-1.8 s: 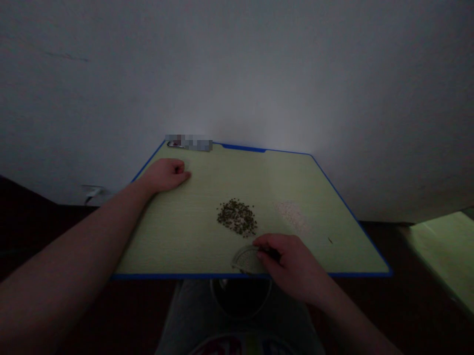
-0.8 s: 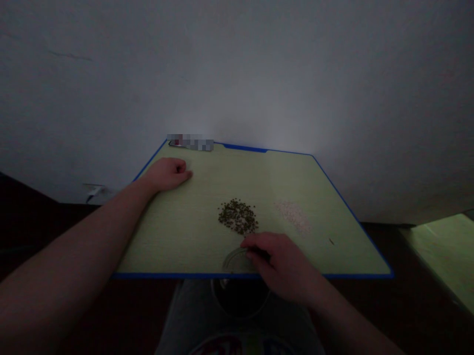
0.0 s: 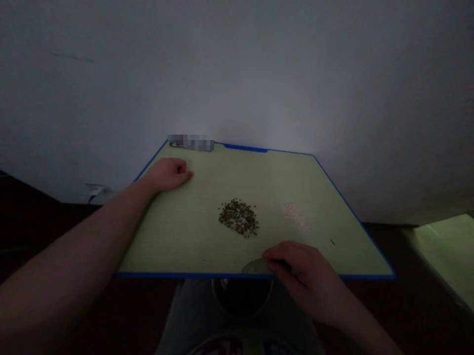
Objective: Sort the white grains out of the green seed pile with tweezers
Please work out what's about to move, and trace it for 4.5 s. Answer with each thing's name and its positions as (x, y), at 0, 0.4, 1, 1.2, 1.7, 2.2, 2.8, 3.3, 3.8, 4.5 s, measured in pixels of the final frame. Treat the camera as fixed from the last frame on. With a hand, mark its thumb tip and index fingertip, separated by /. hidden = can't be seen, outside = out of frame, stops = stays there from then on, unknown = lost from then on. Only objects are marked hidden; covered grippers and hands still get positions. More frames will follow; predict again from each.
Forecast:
clear plastic protractor: (259, 268) (288, 252) (281, 236) (276, 230) (277, 228) (276, 237) (270, 234) (264, 237) (261, 235) (275, 245)
right hand: (273, 263)/(261, 262) (303, 255)/(293, 250) (292, 239)/(282, 236) (288, 234)/(277, 230) (288, 231)/(278, 228) (290, 239)/(277, 237) (280, 237)/(269, 234) (279, 240)/(267, 237) (274, 239)/(262, 235) (288, 242)/(278, 240)

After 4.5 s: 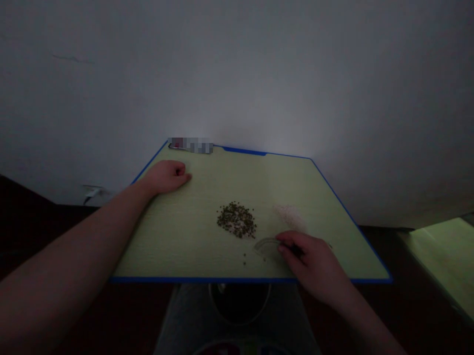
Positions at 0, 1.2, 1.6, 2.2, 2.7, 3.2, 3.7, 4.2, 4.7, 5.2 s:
clear plastic protractor: (271, 248) (261, 267) (255, 262) (262, 261) (259, 264) (261, 265) (261, 266) (261, 266) (254, 247) (288, 223)
right hand: (283, 245)/(274, 243) (273, 259)/(263, 258) (265, 254)/(255, 250) (277, 257)/(267, 254) (270, 255)/(259, 254) (271, 256)/(259, 255) (272, 258)/(262, 256) (273, 259)/(262, 257) (267, 261)/(253, 250) (295, 233)/(287, 227)

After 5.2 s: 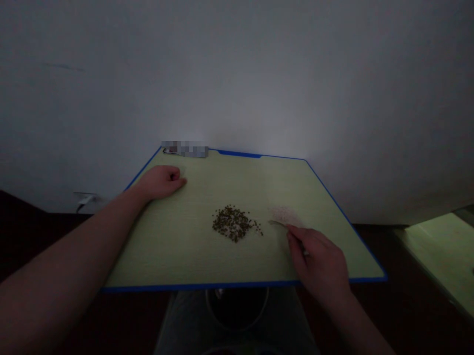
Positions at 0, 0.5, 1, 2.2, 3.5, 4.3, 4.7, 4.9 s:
clear plastic protractor: (284, 227) (281, 235) (286, 234) (280, 241) (290, 223) (283, 226) (276, 229) (274, 229)
right hand: (291, 237)/(283, 230) (291, 241)/(282, 235) (297, 239)/(290, 234) (291, 241)/(281, 237) (299, 228)/(291, 222) (293, 230)/(286, 225) (287, 231)/(278, 225) (286, 231)/(277, 226)

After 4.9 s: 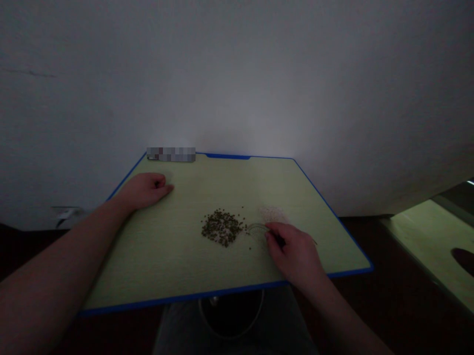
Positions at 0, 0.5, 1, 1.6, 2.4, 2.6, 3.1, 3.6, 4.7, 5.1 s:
clear plastic protractor: (259, 232) (281, 223) (264, 226) (259, 228) (269, 217) (270, 218) (267, 219) (269, 215) (249, 208) (237, 209)
right hand: (270, 233)/(263, 228) (289, 225)/(286, 220) (273, 226)/(266, 221) (269, 230)/(262, 225) (277, 219)/(271, 214) (277, 219)/(272, 215) (275, 221)/(269, 216) (276, 217)/(272, 212) (255, 209)/(251, 210) (246, 207)/(240, 204)

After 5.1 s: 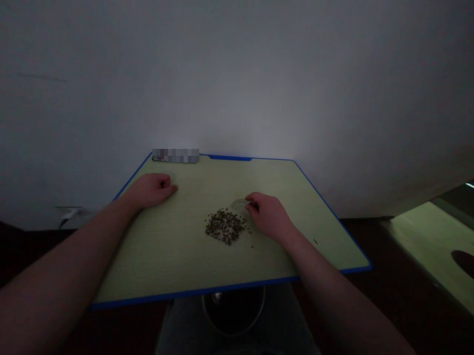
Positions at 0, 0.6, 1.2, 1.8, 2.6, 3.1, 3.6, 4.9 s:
clear plastic protractor: (241, 206) (265, 234) (263, 234) (261, 232) (256, 234) (256, 242) (267, 231) (267, 225)
right hand: (250, 205)/(245, 202) (277, 235)/(270, 231) (273, 236)/(266, 232) (273, 233)/(266, 229) (268, 236)/(259, 232) (267, 243)/(259, 240) (276, 233)/(270, 228) (276, 226)/(270, 222)

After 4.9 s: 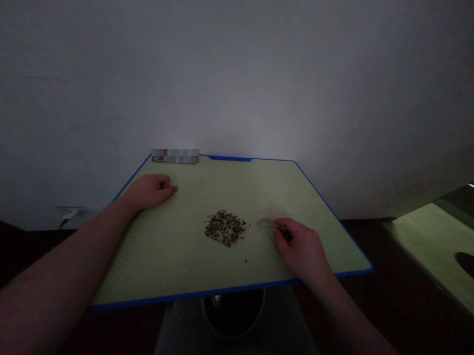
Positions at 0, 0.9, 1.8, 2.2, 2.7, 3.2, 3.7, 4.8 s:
clear plastic protractor: (269, 227) (260, 224) (259, 231) (262, 229) (259, 231) (261, 232) (258, 232) (267, 229)
right hand: (278, 229)/(272, 224) (269, 226)/(262, 222) (266, 230)/(261, 226) (272, 231)/(266, 226) (269, 233)/(263, 229) (270, 233)/(263, 228) (267, 234)/(259, 231) (275, 231)/(269, 226)

